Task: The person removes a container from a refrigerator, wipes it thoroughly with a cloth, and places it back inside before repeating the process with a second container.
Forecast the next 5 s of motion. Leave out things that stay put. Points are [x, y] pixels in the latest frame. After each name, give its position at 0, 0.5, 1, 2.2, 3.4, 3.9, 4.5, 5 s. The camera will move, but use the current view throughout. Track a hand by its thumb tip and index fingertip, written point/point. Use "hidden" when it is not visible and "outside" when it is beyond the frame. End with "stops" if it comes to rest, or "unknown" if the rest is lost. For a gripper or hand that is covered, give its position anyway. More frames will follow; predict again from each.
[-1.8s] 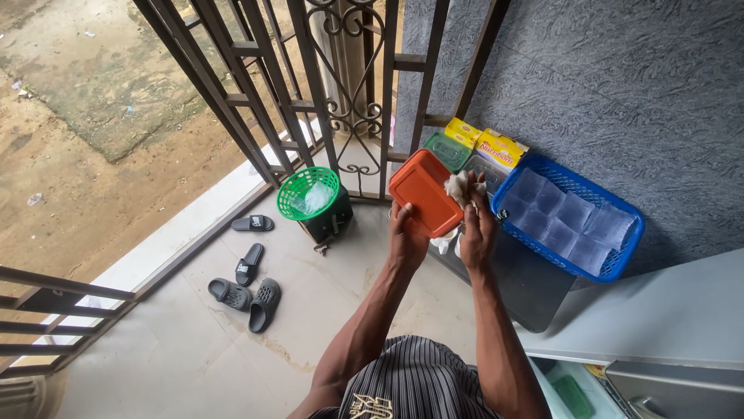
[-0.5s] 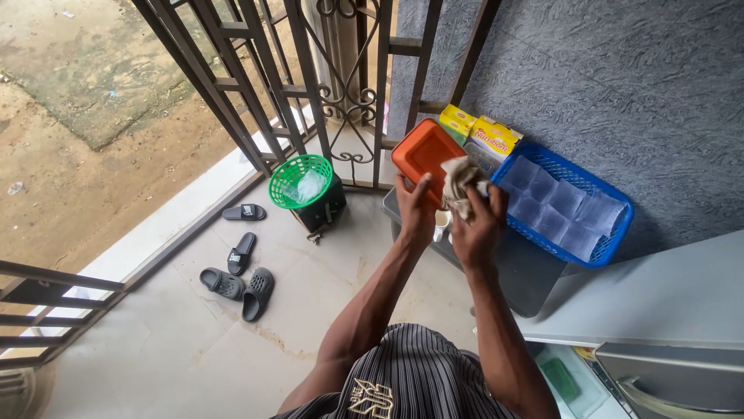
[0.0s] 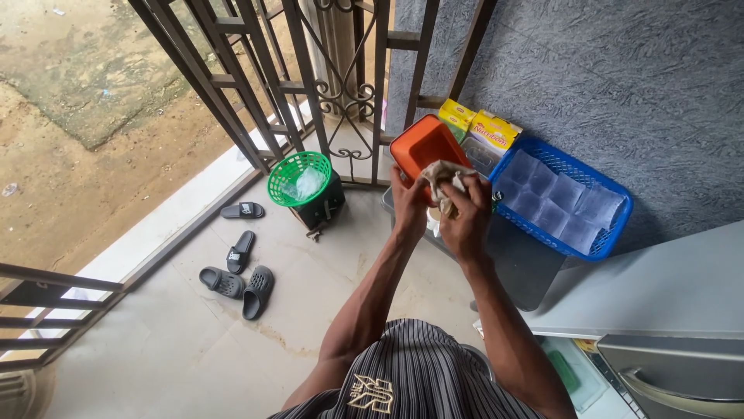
orange plastic food container: [428, 151] [431, 154] [435, 165] [445, 173] [447, 197] [451, 201] [433, 176] [450, 199]
off-white wiping cloth: [443, 180] [436, 182] [462, 187] [481, 164] [467, 180] [480, 177] [464, 172] [483, 169]
left hand: [428, 175]/[414, 162] [420, 175]/[418, 163] [434, 181]/[419, 162] [457, 201]/[422, 152] [454, 223]/[439, 172] [450, 225]/[437, 178] [423, 196]/[420, 158] [428, 207]/[437, 174]
right hand: [443, 196]/[441, 177] [436, 196]/[433, 182] [458, 206]/[461, 188] [474, 183]/[482, 159] [453, 190]/[461, 171] [486, 177]/[483, 166] [474, 199]/[469, 175] [485, 189]/[487, 165]

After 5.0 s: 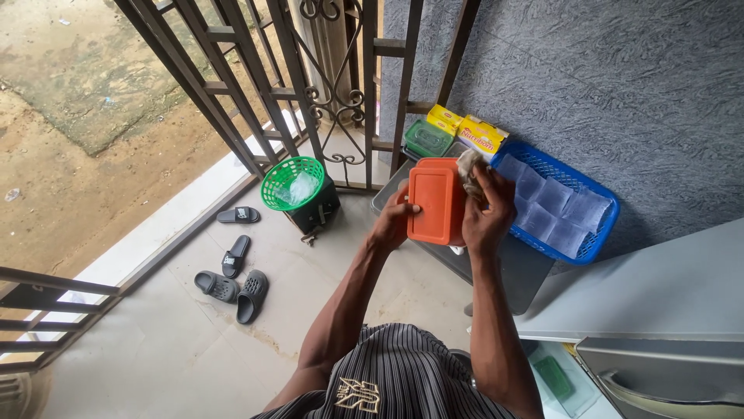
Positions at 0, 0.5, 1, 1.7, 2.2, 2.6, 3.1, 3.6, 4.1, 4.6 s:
orange plastic food container: [438, 201] [410, 178] [428, 193] [425, 188] [435, 206] [427, 207] [417, 194] [415, 184] [401, 157] [405, 162]
off-white wiping cloth: [470, 171] [434, 178] [441, 178] [450, 173] [471, 169] [445, 177] [434, 179] [433, 174] [427, 181] [441, 191]
left hand: [416, 209]/[426, 176] [394, 190]/[405, 171] [404, 198]/[421, 177] [408, 199]/[415, 170] [416, 216]/[425, 181] [411, 218]/[417, 180] [399, 200]/[412, 174] [403, 191]/[412, 168] [387, 174]/[396, 160] [398, 179]/[386, 164]
right hand: [472, 191]/[473, 167] [453, 206]/[441, 192] [460, 196]/[452, 170] [457, 191]/[458, 175] [475, 175]/[486, 153] [461, 194]/[451, 172] [447, 207]/[437, 181] [452, 196]/[441, 174] [424, 206]/[428, 183] [441, 190]/[450, 174]

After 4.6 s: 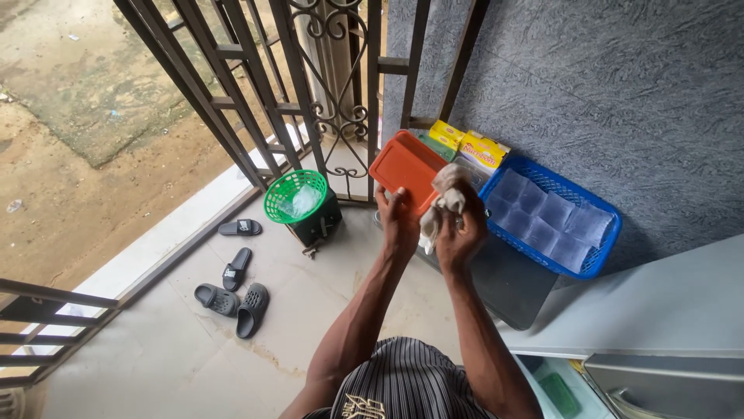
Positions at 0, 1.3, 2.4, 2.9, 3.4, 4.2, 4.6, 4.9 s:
orange plastic food container: [408, 172] [456, 222] [488, 237] [475, 251] [454, 237] [459, 260] [496, 274] [512, 282]
off-white wiping cloth: [443, 201] [478, 236] [487, 271] [447, 253] [431, 250] [491, 235] [465, 253] [486, 298]
left hand: [401, 189]/[389, 174] [432, 227]/[434, 210] [468, 253]/[471, 232] [446, 245]/[452, 222] [418, 235]/[434, 225] [446, 249]/[452, 229] [461, 261]/[471, 242] [478, 267]/[498, 262]
right hand: [443, 200]/[452, 185] [467, 237]/[486, 226] [482, 275]/[502, 252] [457, 244]/[459, 221] [430, 269]/[431, 252] [481, 255]/[487, 241] [466, 277]/[468, 262] [495, 320]/[493, 310]

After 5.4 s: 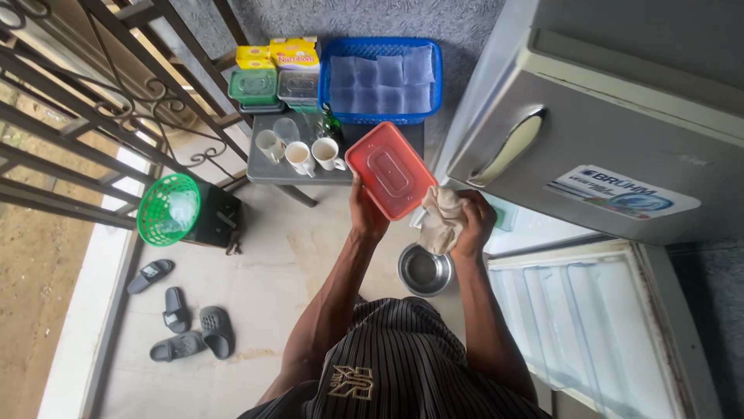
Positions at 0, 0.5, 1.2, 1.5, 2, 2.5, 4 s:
orange plastic food container: [391, 171] [439, 218] [445, 258] [451, 256] [458, 235] [460, 210] [458, 213]
off-white wiping cloth: [441, 218] [465, 274] [462, 302] [462, 298] [462, 265] [472, 236] [474, 226]
left hand: [355, 174]/[379, 159] [400, 221]/[420, 206] [424, 262]/[427, 249] [433, 259]/[441, 252] [445, 239]/[451, 232] [445, 218]/[450, 213] [444, 222]/[449, 221]
right hand: [460, 203]/[456, 199] [469, 238]/[474, 217] [477, 274]/[476, 267] [480, 272]/[479, 265] [481, 249]/[480, 244] [490, 228]/[490, 223] [488, 222]/[485, 215]

